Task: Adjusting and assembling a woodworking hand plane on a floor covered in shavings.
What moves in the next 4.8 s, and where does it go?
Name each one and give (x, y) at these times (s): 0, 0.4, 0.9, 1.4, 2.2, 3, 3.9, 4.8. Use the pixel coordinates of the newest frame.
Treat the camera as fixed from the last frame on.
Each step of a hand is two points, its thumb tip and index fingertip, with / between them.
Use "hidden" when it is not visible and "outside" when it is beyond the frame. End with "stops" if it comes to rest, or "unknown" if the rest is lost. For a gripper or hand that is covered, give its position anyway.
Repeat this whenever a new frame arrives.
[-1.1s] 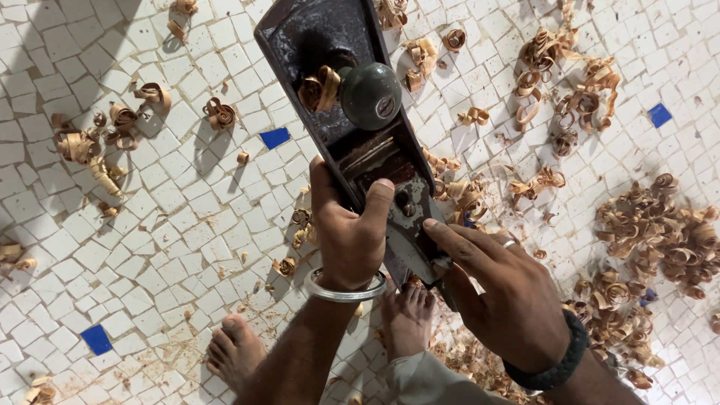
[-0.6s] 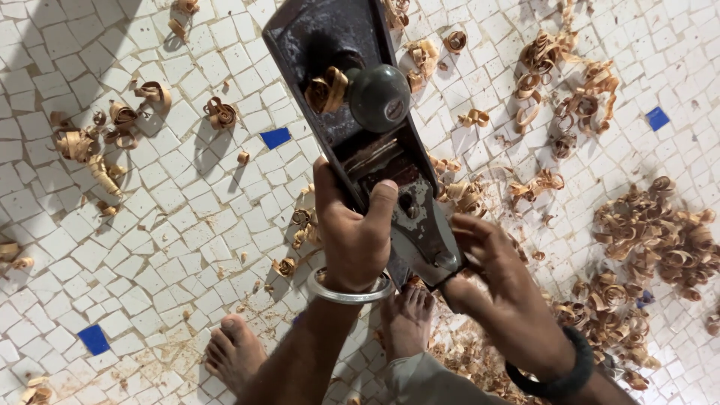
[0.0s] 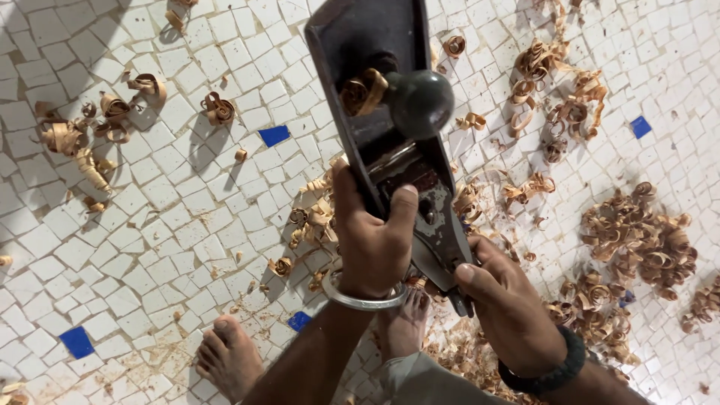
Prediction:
dark metal hand plane: (398, 164) (373, 162) (377, 166) (322, 176) (319, 152) (312, 151) (317, 141) (326, 137)
left hand: (406, 189)/(380, 155) (383, 183)/(357, 153) (385, 185)/(359, 159) (319, 172)/(305, 158) (292, 133)/(249, 121) (295, 155)/(257, 142) (297, 153)/(266, 130) (305, 142)/(272, 123)
right hand: (462, 268)/(442, 250) (443, 274)/(427, 259) (442, 300)/(431, 260) (401, 272)/(394, 250) (378, 160)/(379, 155) (355, 155)/(375, 123) (362, 138)/(366, 117) (383, 113)/(375, 120)

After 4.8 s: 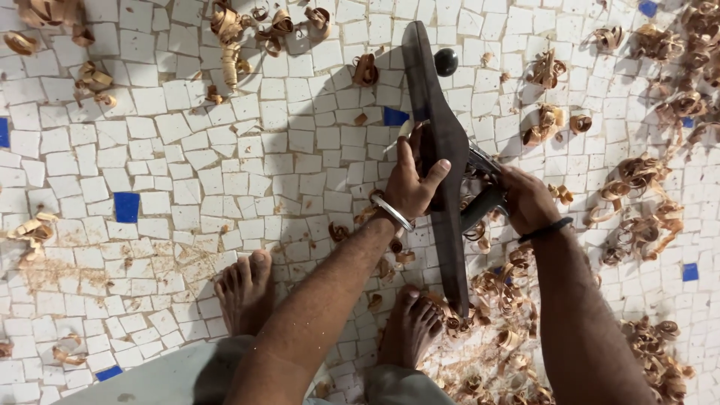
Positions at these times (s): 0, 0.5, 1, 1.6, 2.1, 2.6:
right hand: (507, 166)/(490, 167) (493, 174)/(482, 172) (503, 163)/(476, 168) (503, 167)/(488, 174) (501, 166)/(487, 165) (497, 166)/(484, 174)

